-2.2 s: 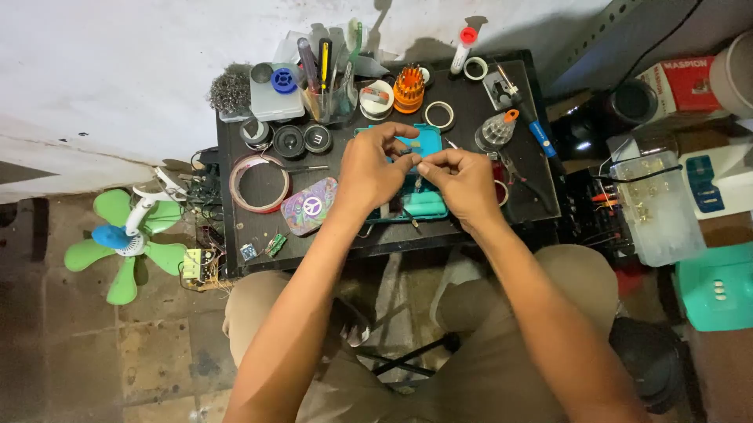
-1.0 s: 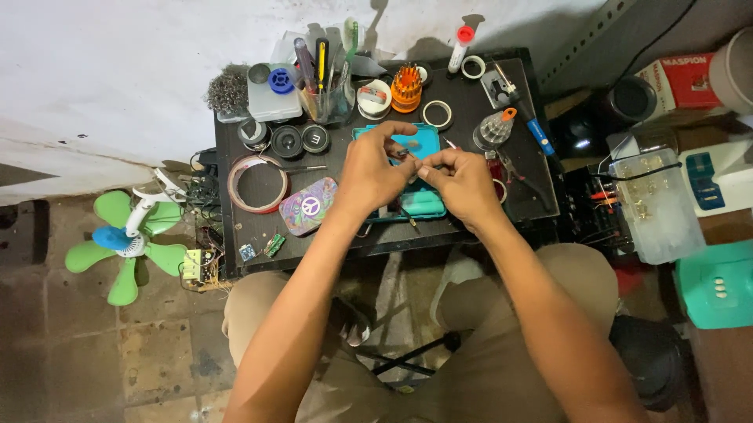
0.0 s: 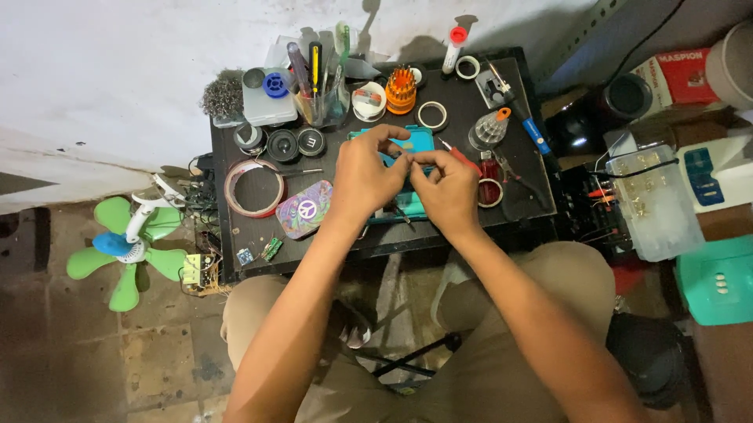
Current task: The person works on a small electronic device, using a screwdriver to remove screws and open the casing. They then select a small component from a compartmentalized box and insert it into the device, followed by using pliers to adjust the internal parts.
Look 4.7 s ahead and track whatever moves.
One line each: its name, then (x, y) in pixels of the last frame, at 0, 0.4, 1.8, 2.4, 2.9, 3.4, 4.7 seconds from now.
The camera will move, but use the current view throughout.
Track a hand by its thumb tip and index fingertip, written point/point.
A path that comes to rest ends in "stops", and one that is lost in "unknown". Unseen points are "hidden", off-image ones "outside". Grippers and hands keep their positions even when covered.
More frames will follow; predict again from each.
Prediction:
left hand: (399, 153)/(405, 132) (404, 152)/(411, 131) (405, 154)/(409, 127) (410, 162)/(413, 137) (401, 160)/(409, 136) (410, 171)/(412, 146) (403, 149)/(411, 137)

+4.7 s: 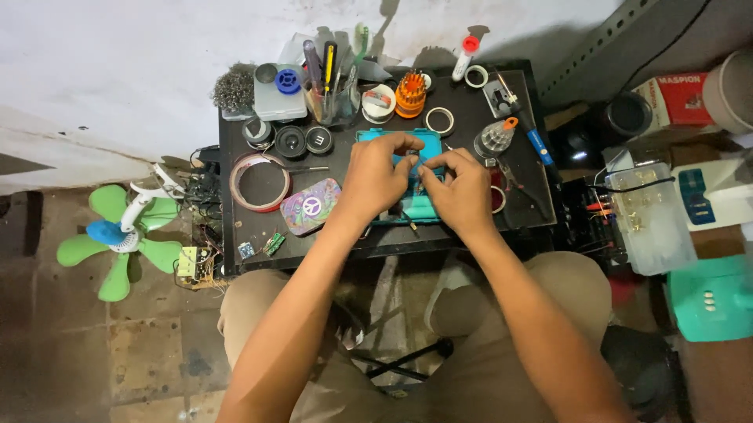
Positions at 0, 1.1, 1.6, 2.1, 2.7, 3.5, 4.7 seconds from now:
red lighter: (495, 177) (495, 177) (495, 177) (495, 177) (487, 171) (500, 143) (446, 165)
right hand: (425, 171)/(427, 166) (496, 209)/(493, 204) (475, 205)/(475, 199) (513, 185)/(506, 182) (488, 178)/(499, 168) (501, 155)/(507, 141) (445, 155)/(461, 190)

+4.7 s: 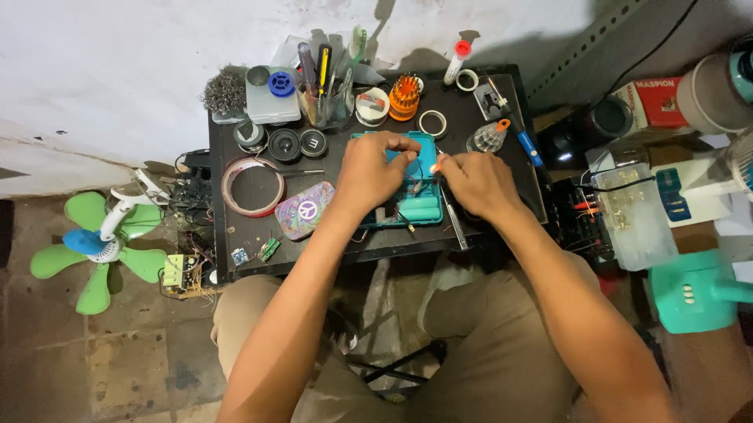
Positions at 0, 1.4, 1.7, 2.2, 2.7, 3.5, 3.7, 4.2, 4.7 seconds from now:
right hand: (442, 156)/(458, 191) (427, 179)/(433, 179) (425, 179)/(430, 183) (419, 177)/(429, 178) (439, 147)/(448, 180) (437, 157)/(445, 196) (432, 173)/(442, 173) (424, 178)/(429, 182) (422, 178)/(430, 181)

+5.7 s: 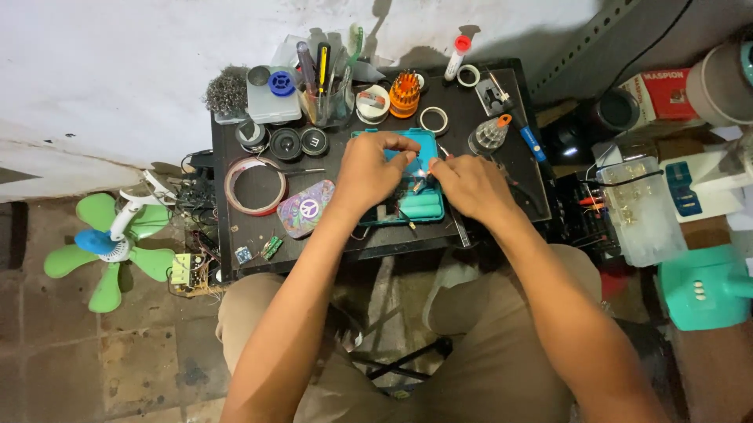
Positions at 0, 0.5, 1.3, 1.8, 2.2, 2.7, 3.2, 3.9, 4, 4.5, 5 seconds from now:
red lighter: (439, 170) (442, 168) (446, 164) (454, 158) (441, 166) (453, 161) (442, 166) (446, 161) (450, 159) (447, 163) (481, 138)
right hand: (435, 160)/(450, 193) (439, 154)/(456, 182) (423, 174)/(436, 172) (431, 163)/(441, 169) (432, 171)/(433, 176) (431, 167)/(435, 168) (426, 177)/(434, 183) (425, 171)/(434, 178) (423, 169)/(431, 172) (423, 175)/(430, 179) (465, 136)/(462, 149)

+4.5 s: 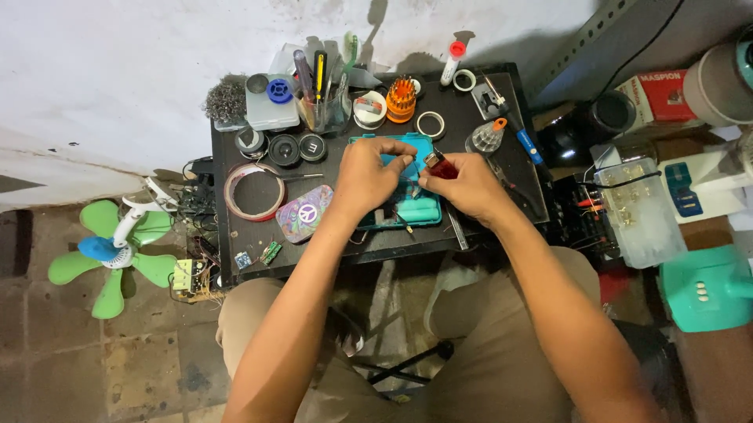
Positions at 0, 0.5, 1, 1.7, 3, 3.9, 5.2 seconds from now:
red lighter: (441, 167) (474, 142) (494, 177) hidden (505, 176) stops
thin black wire: (416, 167) (416, 168) (401, 177) (401, 177) (390, 177) (398, 175) (397, 174)
left hand: (405, 152)/(413, 148) (403, 155)/(413, 144) (383, 140)/(394, 126) (330, 104)/(334, 112) (382, 168)/(382, 162) (392, 175)/(399, 172) (378, 177)/(388, 171)
right hand: (419, 179)/(426, 183) (460, 140)/(458, 153) (495, 189)/(503, 185) (461, 154)/(463, 148) (396, 181)/(391, 156) (406, 172)/(398, 167) (410, 173)/(404, 167)

